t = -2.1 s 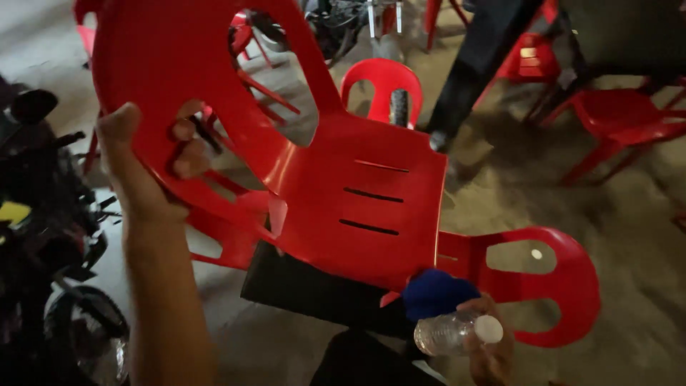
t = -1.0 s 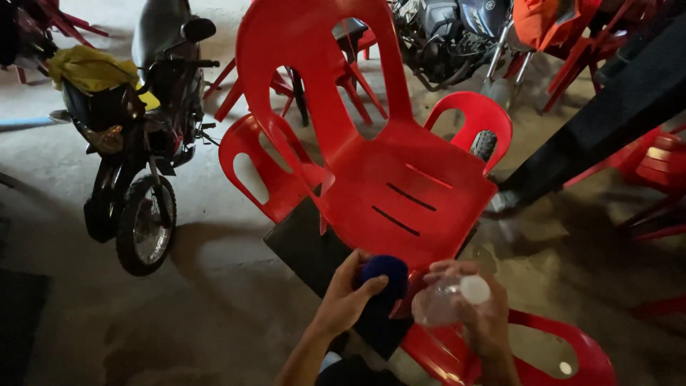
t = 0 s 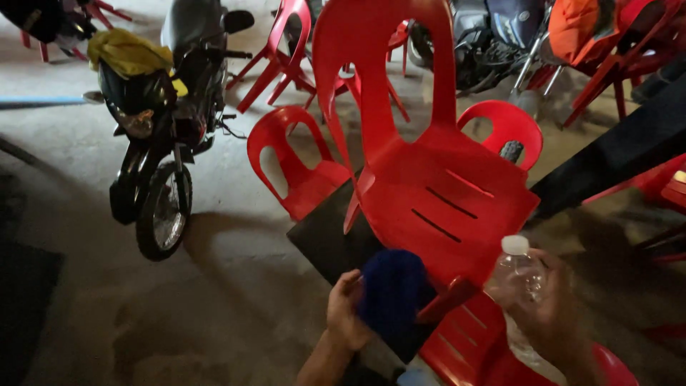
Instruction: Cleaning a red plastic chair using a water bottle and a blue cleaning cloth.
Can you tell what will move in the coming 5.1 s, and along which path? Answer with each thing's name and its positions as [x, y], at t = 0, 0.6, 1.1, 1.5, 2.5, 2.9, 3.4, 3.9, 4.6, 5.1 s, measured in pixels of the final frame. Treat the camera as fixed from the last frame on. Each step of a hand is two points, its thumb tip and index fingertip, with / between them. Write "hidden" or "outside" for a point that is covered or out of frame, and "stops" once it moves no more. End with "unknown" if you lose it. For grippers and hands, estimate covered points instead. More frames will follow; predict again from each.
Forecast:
red plastic chair: [405, 159] [405, 159] [405, 159] [405, 159] [405, 159] [405, 159] [405, 159] [391, 164] [406, 176] [416, 165]
clear plastic water bottle: [517, 279] [516, 259] [488, 197] [457, 235] [453, 266] [497, 268] [487, 226] [442, 182] [443, 148] [448, 162]
blue cleaning cloth: [392, 289] [379, 309] [372, 327] [366, 321] [402, 289] [353, 303] [367, 318] [394, 280] [332, 242] [380, 188]
left hand: [360, 270]/[384, 269] [340, 323]/[358, 321] [327, 378]/[341, 369] [340, 366]/[351, 354] [394, 268]/[404, 264] [338, 290]/[353, 279] [352, 312]/[360, 301] [388, 278]/[384, 256] [336, 228]/[341, 224] [393, 193]/[388, 159]
right hand: [484, 315]/[515, 274] [526, 300]/[531, 256] [509, 206]/[499, 175] [477, 237]/[448, 210] [467, 292]/[436, 249] [515, 274]/[487, 244] [504, 246]/[485, 224] [465, 193]/[465, 178] [449, 153]/[468, 148] [453, 182]/[468, 160]

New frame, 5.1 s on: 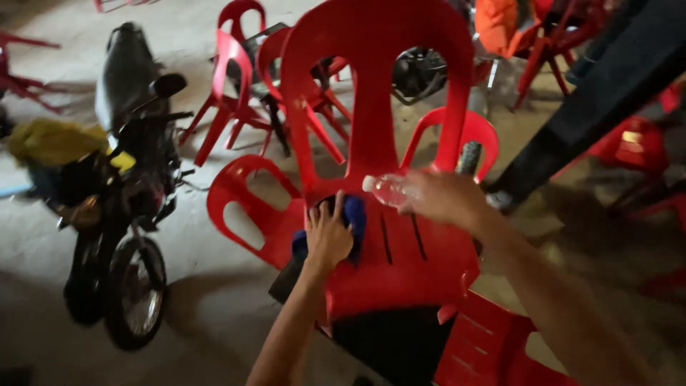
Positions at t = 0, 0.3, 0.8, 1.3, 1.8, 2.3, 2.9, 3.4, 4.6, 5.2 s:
red plastic chair: [373, 188] [377, 175] [366, 187] [366, 187] [366, 187] [366, 187] [366, 187] [366, 187] [362, 176] [361, 176]
clear plastic water bottle: [394, 191] [503, 211] [473, 243] hidden hidden hidden hidden hidden hidden hidden
blue cleaning cloth: [338, 225] [365, 195] [406, 225] [436, 223] [400, 233] [407, 205] [401, 184] [392, 224] [347, 230] [355, 267]
left hand: [352, 227]/[340, 193] [390, 197]/[374, 162] [416, 249]/[421, 205] [450, 239]/[442, 196] [416, 252]/[403, 213] [349, 248]/[343, 225] [346, 243]/[340, 222] [337, 237]/[334, 218] [289, 220]/[275, 211] [289, 219]/[283, 209]
right hand: [402, 211]/[414, 184] [472, 216]/[495, 199] [458, 235]/[475, 222] [447, 261]/[454, 246] [441, 238]/[446, 219] [393, 225]/[403, 190] [388, 204]/[391, 182] [386, 242]/[385, 216] [343, 254]/[338, 226] [378, 303]/[353, 279]

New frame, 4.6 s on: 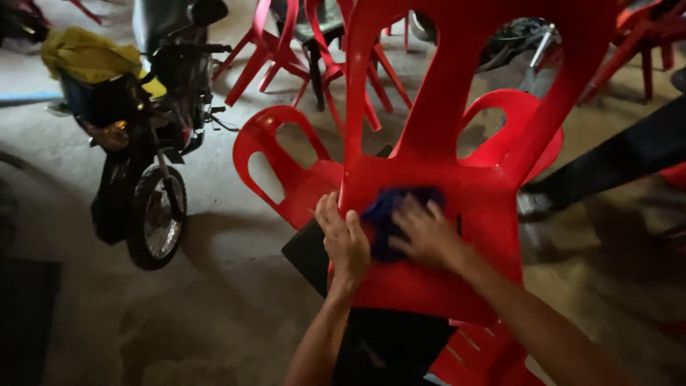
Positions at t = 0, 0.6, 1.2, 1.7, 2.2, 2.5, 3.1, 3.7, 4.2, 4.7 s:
blue cleaning cloth: [399, 222] [405, 267] [381, 280] [449, 268] [462, 244] [479, 256] [460, 205] [409, 183] [389, 180] [404, 181]
left hand: [348, 208]/[332, 192] [349, 208]/[340, 191] [344, 201]/[343, 189] [412, 271]/[413, 254] [436, 274]/[431, 260] [408, 255]/[408, 245] [400, 252]/[400, 244] [399, 264]/[406, 259] [407, 271]/[418, 263] [409, 281]/[418, 269]
right hand: [391, 246]/[390, 215] [424, 311]/[400, 279] [379, 318]/[359, 287] [430, 289]/[432, 263] [432, 256]/[438, 223] [464, 267]/[479, 224] [432, 219]/[439, 184] [390, 193]/[388, 167] [367, 191]/[369, 159] [379, 195]/[380, 162]

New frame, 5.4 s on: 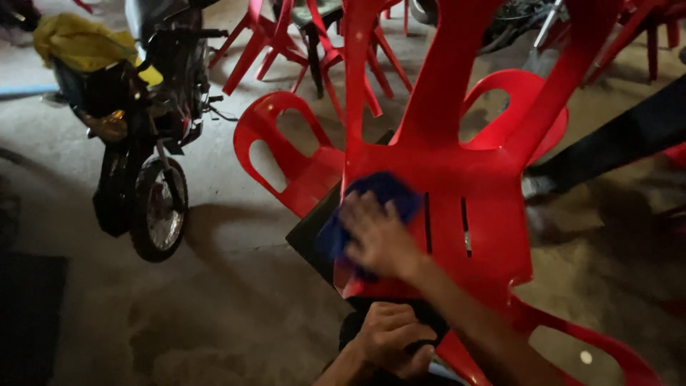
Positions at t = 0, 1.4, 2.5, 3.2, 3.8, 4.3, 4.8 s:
blue cleaning cloth: [368, 220] [423, 189] [382, 193] [415, 217] [458, 228] [420, 199] [476, 234]
left hand: [430, 344]/[427, 335] [442, 252]/[444, 245] [431, 250]/[427, 253] [433, 281]/[428, 281] [428, 266]/[426, 265] [442, 240]/[443, 232] [501, 242]/[499, 219]
right hand: [349, 248]/[345, 210] [412, 218]/[411, 191] [381, 220]/[363, 192] [419, 246]/[403, 213] [443, 253]/[440, 218] [408, 228]/[409, 202] [459, 279]/[462, 248]

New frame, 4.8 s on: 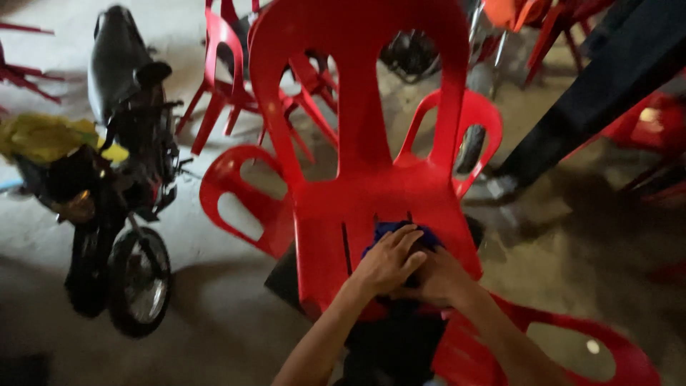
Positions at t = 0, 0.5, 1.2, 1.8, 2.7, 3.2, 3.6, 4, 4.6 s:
blue cleaning cloth: [403, 249] [388, 257] [337, 202] [394, 273] [321, 272] [386, 283] [331, 253] [358, 200] [421, 189]
left hand: [420, 252]/[419, 230] [400, 286]/[400, 251] [361, 214]/[328, 177] [433, 297]/[401, 247] [347, 275]/[314, 246] [415, 307]/[400, 262] [353, 238]/[326, 209] [379, 178]/[340, 166] [455, 178]/[425, 151]
right hand: [397, 295]/[398, 265] [425, 231]/[429, 214] [394, 242]/[410, 216] [428, 236]/[427, 221] [433, 221]/[439, 207] [437, 218]/[448, 209] [425, 235]/[429, 230] [433, 234]/[433, 228] [459, 229]/[456, 216]

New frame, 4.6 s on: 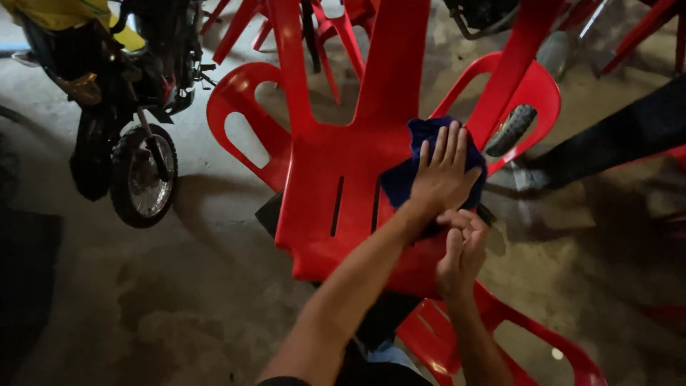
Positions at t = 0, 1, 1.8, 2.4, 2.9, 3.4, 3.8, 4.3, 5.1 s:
red plastic chair: [384, 131] [384, 131] [384, 131] [384, 131] [384, 131] [355, 154] [363, 142] stops
blue cleaning cloth: [434, 172] [320, 248] [393, 268] [322, 237] [342, 219] [350, 177] [361, 77] outside outside
left hand: [476, 169]/[453, 129] [332, 292]/[326, 242] [415, 299]/[434, 272] [344, 238]/[328, 207] [316, 198]/[324, 185] [338, 154]/[317, 122] [338, 137]/[323, 114] [344, 144]/[331, 122] [338, 142]/[331, 127]
right hand: [457, 230]/[460, 213] [480, 227]/[484, 208] [449, 249]/[469, 205] [406, 236]/[412, 216] [328, 252]/[346, 198] [336, 184]/[347, 140] [366, 92]/[348, 41] [346, 19]/outside outside

